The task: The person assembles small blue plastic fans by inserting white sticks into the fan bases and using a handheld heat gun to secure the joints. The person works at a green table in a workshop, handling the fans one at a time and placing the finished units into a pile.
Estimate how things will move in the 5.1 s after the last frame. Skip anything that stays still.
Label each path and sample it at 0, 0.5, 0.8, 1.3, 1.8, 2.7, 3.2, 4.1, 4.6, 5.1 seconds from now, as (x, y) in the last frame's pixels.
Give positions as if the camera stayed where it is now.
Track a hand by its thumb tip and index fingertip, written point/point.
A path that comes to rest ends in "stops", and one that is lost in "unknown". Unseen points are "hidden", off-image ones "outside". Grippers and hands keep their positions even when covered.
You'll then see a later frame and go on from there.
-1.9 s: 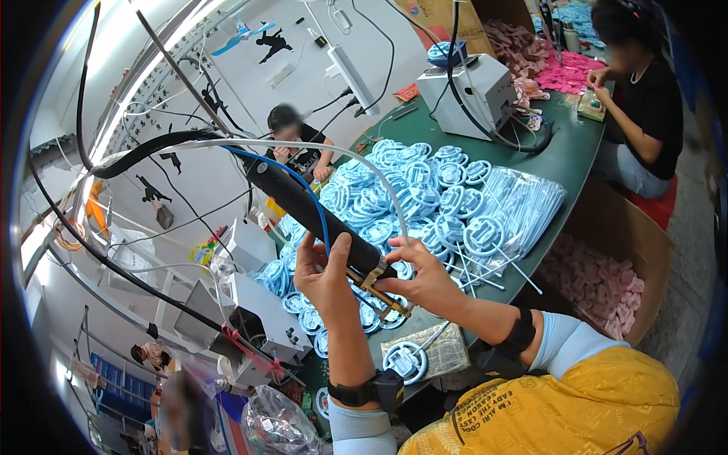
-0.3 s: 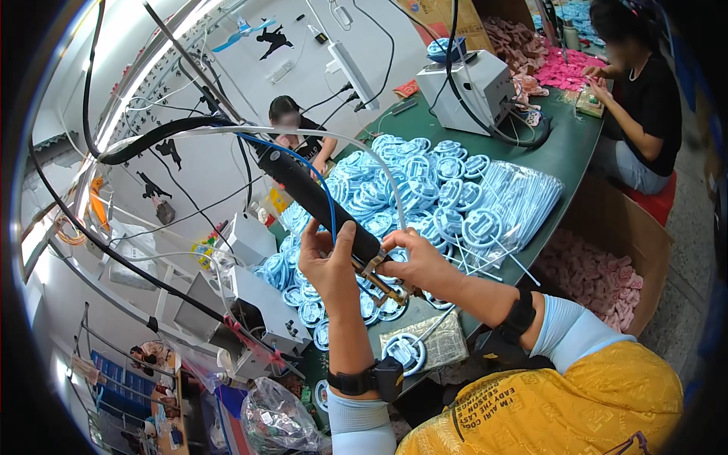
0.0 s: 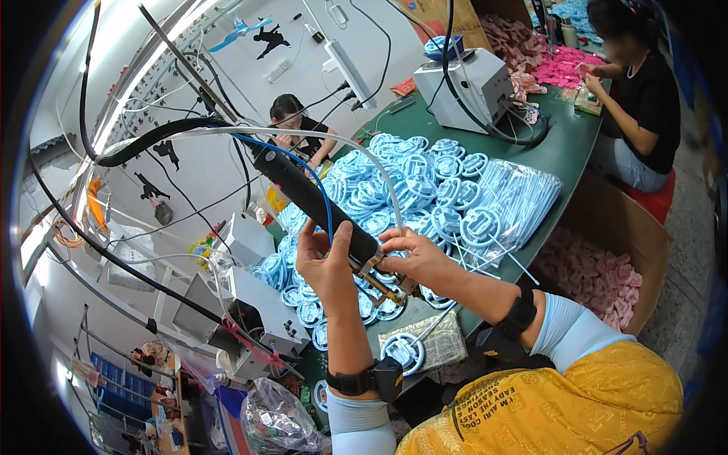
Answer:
black handheld power tool with blue hose: (320, 207) (321, 206) (318, 206) (319, 198) (312, 181) (317, 177) (316, 176) (330, 210) (345, 232) (330, 246)
left hand: (345, 223)/(323, 212) (347, 223)/(325, 214) (340, 222)/(320, 213) (341, 213)/(321, 205) (336, 197)/(319, 193) (344, 194)/(325, 191) (345, 196)/(325, 194) (365, 245)/(340, 229) (375, 337)/(352, 317) (404, 352)/(397, 349)
right hand: (377, 267)/(375, 257) (377, 272)/(379, 256) (380, 281)/(380, 259) (381, 266)/(375, 255) (373, 246)/(365, 246) (371, 249)/(374, 239) (376, 245)/(370, 245) (379, 242)/(369, 215) (340, 270)/(336, 242) (313, 272)/(309, 248)

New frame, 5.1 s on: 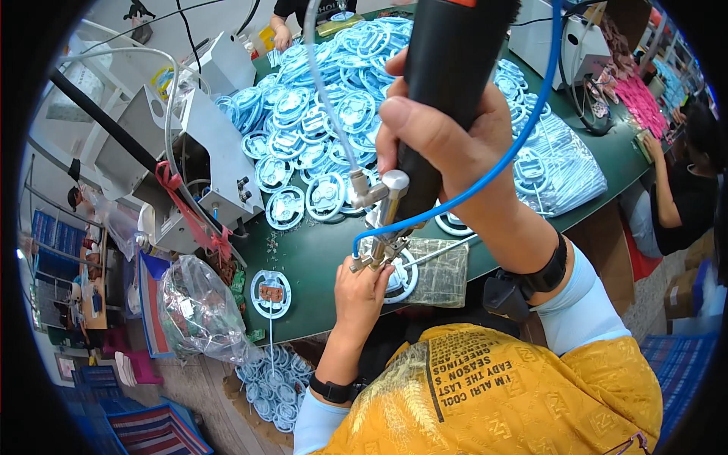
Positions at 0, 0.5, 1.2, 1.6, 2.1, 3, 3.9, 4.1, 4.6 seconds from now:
black handheld power tool with blue hose: (444, 85) (402, 65) (438, 79) (412, 109) (406, 115) (422, 95) (334, 122) (382, 102) (465, 81)
left hand: (390, 272)/(384, 265) (405, 106)/(324, 12) (387, 264)/(374, 251) (401, 292)/(377, 257) (403, 294)/(380, 261) (366, 272)/(358, 261) (397, 301)/(373, 263) (382, 276)/(360, 251) (382, 284)/(362, 258)
right hand: (383, 115)/(385, 71) (374, 129)/(396, 90) (377, 94)/(380, 48) (356, 147)/(362, 95) (356, 167)/(362, 119) (359, 129)/(368, 75) (309, 177)/(319, 132) (329, 137)/(335, 85) (407, 98)/(414, 48)

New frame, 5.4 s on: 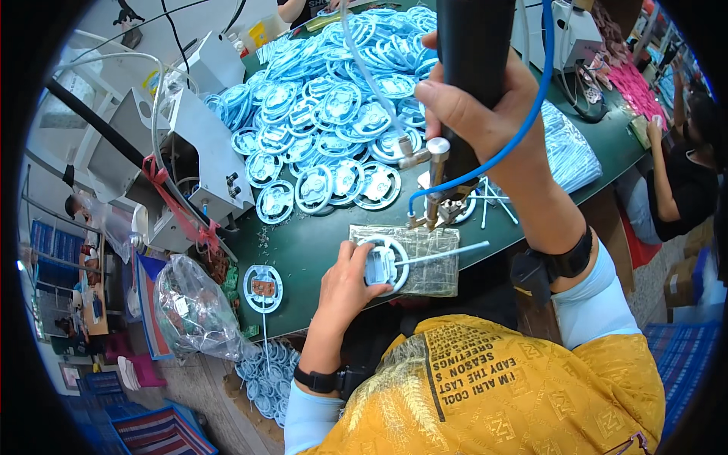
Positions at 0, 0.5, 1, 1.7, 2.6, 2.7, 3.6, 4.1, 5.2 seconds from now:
black handheld power tool with blue hose: (473, 68) (488, 69) (464, 67) (410, 40) (368, 87) (350, 92) (318, 88) (318, 109) (463, 40)
blue plastic fan with stick: (381, 265) (361, 282) (377, 271) (378, 268) (381, 269) (382, 268) (383, 269) hidden (371, 272)
left hand: (386, 288)/(371, 247) (367, 295)/(346, 281) (380, 292)/(367, 254) (373, 259)/(357, 235) (393, 296)/(367, 253) stops
right hand: (422, 90)/(426, 47) (442, 87)/(440, 45) (414, 94)/(417, 50) (380, 69)/outside (321, 134)/(327, 78) (305, 143)/(317, 88) (271, 113)/(287, 57) (287, 143)/(303, 101) (410, 43)/(423, 5)

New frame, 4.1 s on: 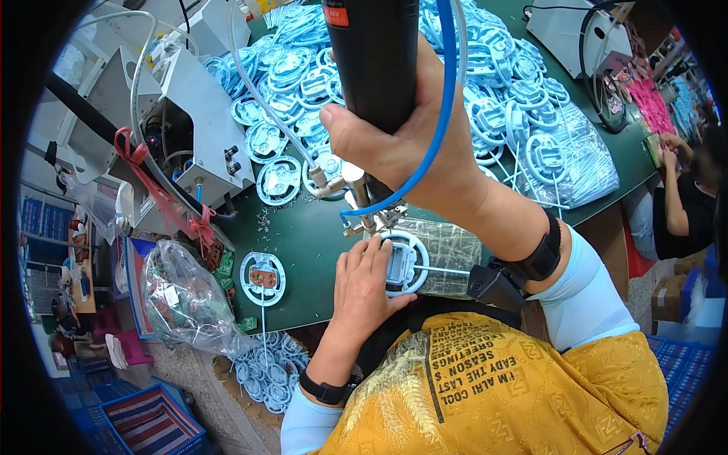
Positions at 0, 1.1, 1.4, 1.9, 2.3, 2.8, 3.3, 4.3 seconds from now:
black handheld power tool with blue hose: (375, 80) (583, 48) (580, 62) (519, 85) (448, 95) (419, 96) (433, 103) (547, 50)
blue plastic fan with stick: hidden (388, 270) (387, 289) (391, 273) (393, 271) (396, 273) (397, 277) (378, 300)
right hand: (326, 120)/(353, 65) (528, 29)/outside (523, 46)/(533, 9) (427, 112)/(439, 34) (367, 158)/(391, 86) (353, 160)/(371, 82) (365, 163)/(370, 89) (495, 54)/(509, 10)

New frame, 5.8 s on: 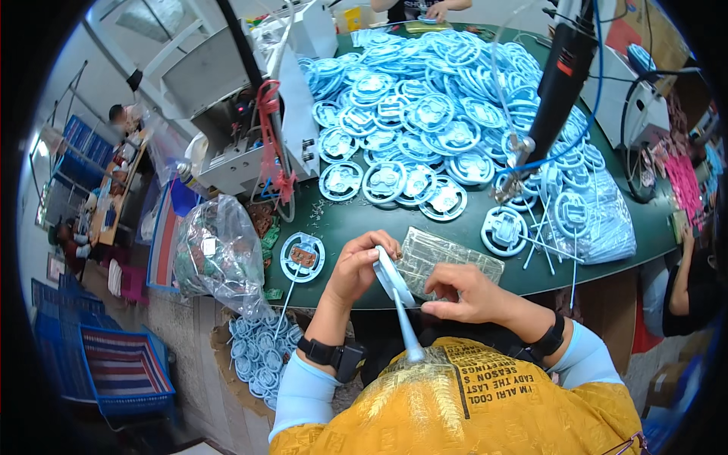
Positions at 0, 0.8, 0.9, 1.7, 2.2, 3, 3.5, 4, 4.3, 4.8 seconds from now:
blue plastic fan with stick: (392, 276) (367, 293) (364, 296) (332, 338) (318, 344) hidden hidden hidden hidden hidden
large bunch of blue fans with circuit boards: hidden (287, 377) (287, 377) (287, 377) (287, 377) (287, 377) (283, 380) (211, 373) (188, 325) (331, 229)
left hand: (377, 251)/(389, 253) (338, 269)/(355, 271) (333, 275)/(348, 277) (309, 324)/(313, 322) (313, 352)/(310, 340) (302, 393)/(300, 401) (312, 395)/(312, 398) (224, 396)/(229, 397) (180, 366)/(188, 362) (313, 275)/(309, 257)
right hand: (426, 310)/(432, 294) (382, 332)/(394, 315) (383, 331)/(395, 314) (342, 319)/(330, 307) (361, 344)/(348, 335) (365, 338)/(355, 329) (360, 338)/(349, 330) (364, 332)/(352, 324) (368, 305)/(354, 295) (374, 287)/(351, 245)

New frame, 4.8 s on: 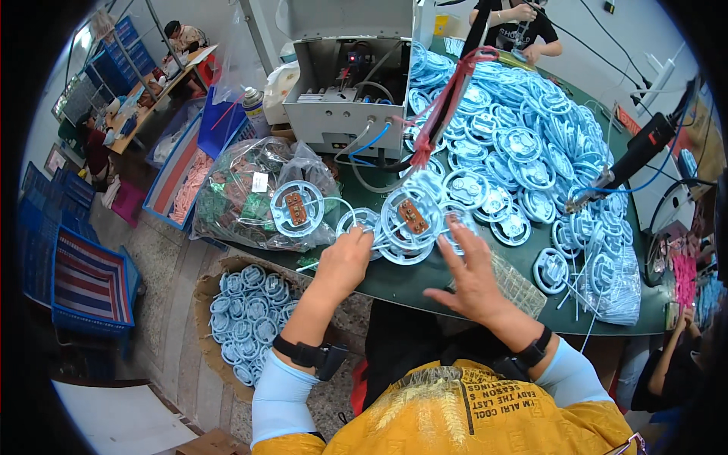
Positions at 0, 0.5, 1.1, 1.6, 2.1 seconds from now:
small bunch of blue fans with circuit boards: (293, 340) (293, 340) (300, 343) (275, 349) (157, 318)
left hand: (367, 256)/(371, 237) (238, 281)/(229, 270) (309, 357)/(301, 373) (269, 365)/(269, 364) (167, 347)/(168, 340)
right hand: (433, 288)/(439, 239) (415, 261)/(397, 227) (432, 251)/(410, 219) (434, 250)/(411, 219) (427, 251)/(410, 216)

